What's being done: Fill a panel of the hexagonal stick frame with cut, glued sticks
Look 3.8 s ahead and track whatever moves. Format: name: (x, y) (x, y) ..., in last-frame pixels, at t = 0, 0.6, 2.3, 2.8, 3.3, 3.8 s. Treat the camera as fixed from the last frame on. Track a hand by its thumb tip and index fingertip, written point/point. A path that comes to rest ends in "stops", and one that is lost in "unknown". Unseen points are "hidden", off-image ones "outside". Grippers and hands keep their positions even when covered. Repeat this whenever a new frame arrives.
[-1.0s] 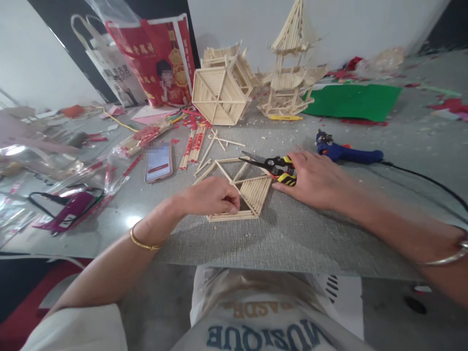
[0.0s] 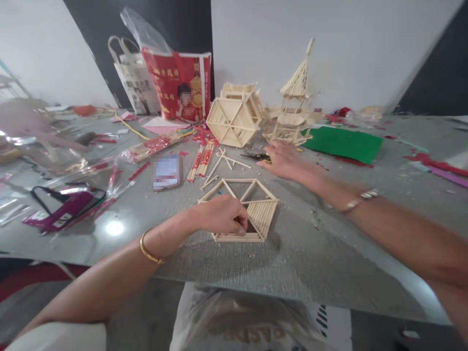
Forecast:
yellow and black cutting pliers: (262, 156) (270, 161) stops
blue hot glue gun: (343, 187) (343, 187) (349, 160) (301, 225) (291, 243) (277, 244)
short wooden stick: (241, 235) (243, 234) (238, 181) (235, 175) (226, 164) (230, 170)
left hand: (241, 232)/(243, 236) (248, 234)/(252, 238) (238, 174)/(236, 178) (236, 173)/(233, 175) (224, 161)/(221, 164) (230, 165)/(226, 168)
right hand: (259, 165)/(265, 158) (261, 239)/(266, 239) (333, 174)/(337, 173) (290, 242)/(293, 220) (284, 265)/(290, 245) (271, 266)/(285, 260)

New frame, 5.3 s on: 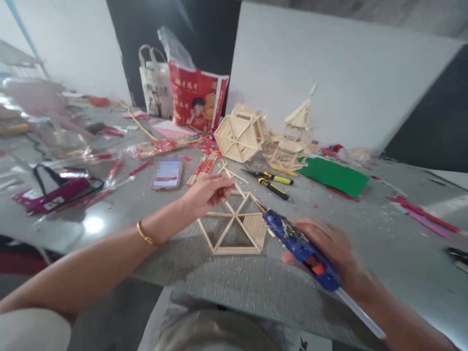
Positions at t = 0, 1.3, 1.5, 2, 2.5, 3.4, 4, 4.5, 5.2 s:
blue hot glue gun: (301, 250) (295, 249) (296, 249) (297, 246) (298, 241) (296, 247) (297, 248) (334, 204) (339, 211)
short wooden stick: (236, 184) (244, 190) (244, 189) (251, 204) (255, 219) (252, 214) (252, 213) (247, 200) (239, 237)
left hand: (236, 179)/(231, 182) (246, 184)/(238, 190) (247, 185)/(239, 190) (254, 198)/(245, 201) (261, 212)/(253, 214) (257, 208)/(251, 208) (257, 207)/(251, 207) (251, 200)/(248, 199) (242, 234)/(246, 237)
right hand: (282, 255)/(287, 239) (282, 250)/(294, 249) (280, 252)/(293, 249) (280, 250)/(296, 248) (281, 245)/(296, 243) (281, 248)/(296, 248) (283, 245)/(298, 248) (339, 203)/(339, 205) (295, 215)/(289, 198)

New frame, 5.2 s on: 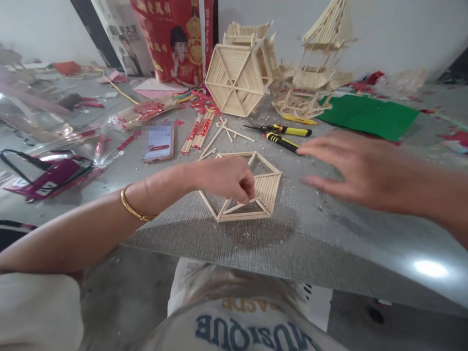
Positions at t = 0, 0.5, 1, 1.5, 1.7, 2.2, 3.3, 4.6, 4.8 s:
left hand: (243, 201)/(249, 204) (243, 201)/(249, 209) (244, 202)/(242, 209) (244, 203)/(246, 213) (243, 204)/(246, 214) (243, 204)/(243, 215) (243, 209)/(251, 216) stops
right hand: (307, 173)/(300, 153) (261, 221)/(254, 191) (261, 222)/(249, 187) (261, 222)/(251, 193) (260, 220)/(251, 196) (258, 219)/(253, 196) (259, 218)/(254, 186) (256, 218)/(248, 187) (257, 220)/(249, 190)

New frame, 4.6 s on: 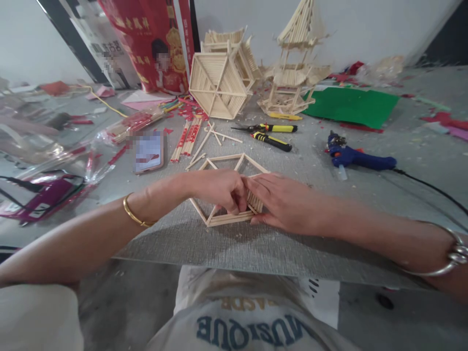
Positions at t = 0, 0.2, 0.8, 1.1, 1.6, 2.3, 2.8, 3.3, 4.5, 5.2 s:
short wooden stick: (196, 161) (196, 161) (196, 161) (196, 161) (196, 161) (196, 161) (196, 161) (190, 160) (232, 211) (231, 210)
left hand: (234, 214)/(241, 218) (234, 213)/(241, 218) (232, 214)/(241, 219) (233, 213)/(241, 220) (233, 212)/(241, 219) (192, 117)/(185, 121) (185, 109)/(179, 117) (188, 160)/(190, 164) (229, 209)/(231, 214) (230, 209)/(231, 213)
right hand: (248, 219)/(238, 189) (249, 221)/(239, 192) (248, 219)/(240, 192) (249, 220)/(241, 192) (247, 221)/(239, 193) (292, 160)/(283, 132) (261, 147)/(257, 145) (262, 157)/(254, 153) (264, 159)/(260, 153) (263, 159)/(259, 154)

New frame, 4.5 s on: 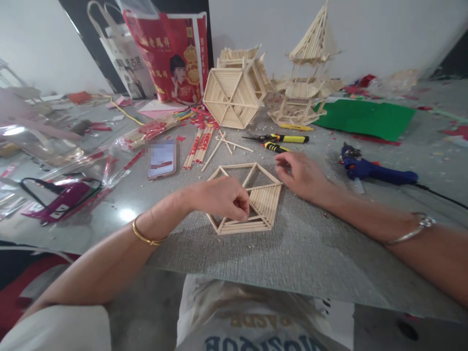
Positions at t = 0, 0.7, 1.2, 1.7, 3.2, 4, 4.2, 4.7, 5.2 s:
yellow and black cutting pliers: (275, 141) (275, 141) (275, 141) (273, 125) (290, 169) (282, 165) (281, 164) (284, 171) (283, 152)
short wooden stick: (245, 219) (243, 219) (242, 177) (218, 148) (244, 158) (240, 151) (239, 149) (244, 158) (228, 137)
left hand: (243, 218)/(244, 223) (243, 217)/(244, 222) (250, 174)/(245, 180) (223, 143)/(218, 152) (240, 163)/(242, 165) (234, 156)/(238, 161) (229, 152)/(237, 155) (232, 157)/(243, 161) (224, 147)/(227, 148)
right hand: (277, 168)/(272, 162) (276, 168)/(271, 163) (282, 143)/(291, 131) (271, 139)/(273, 137) (280, 188)/(286, 167) (283, 182)/(280, 168) (281, 180)/(277, 163) (284, 186)/(280, 166) (287, 166)/(286, 156)

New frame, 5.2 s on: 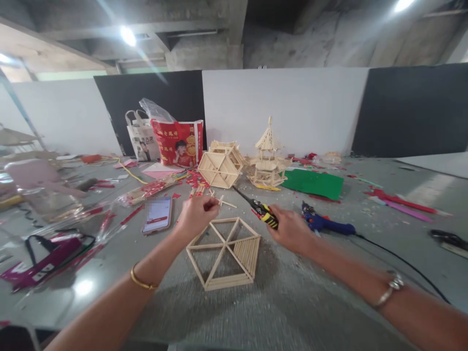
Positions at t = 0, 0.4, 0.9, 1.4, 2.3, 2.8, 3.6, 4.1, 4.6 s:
yellow and black cutting pliers: (262, 211) (259, 201) (268, 204) stops
short wooden stick: (221, 200) (232, 255) (237, 268) (236, 273) (236, 273) stops
left hand: (218, 207)/(220, 208) (237, 253)/(239, 257) (238, 271)/(242, 270) (236, 273)/(238, 277) (236, 271)/(241, 277) (235, 267)/(240, 273) (234, 272)/(241, 276) (233, 272)/(241, 276) (232, 266)/(239, 270)
right hand: (267, 222)/(266, 214) (255, 209)/(270, 205) (256, 223)/(261, 215) (259, 230)/(261, 223) (259, 228)/(261, 226) (258, 229)/(260, 228) (258, 229)/(261, 228) (258, 229)/(261, 229) (264, 216)/(265, 214)

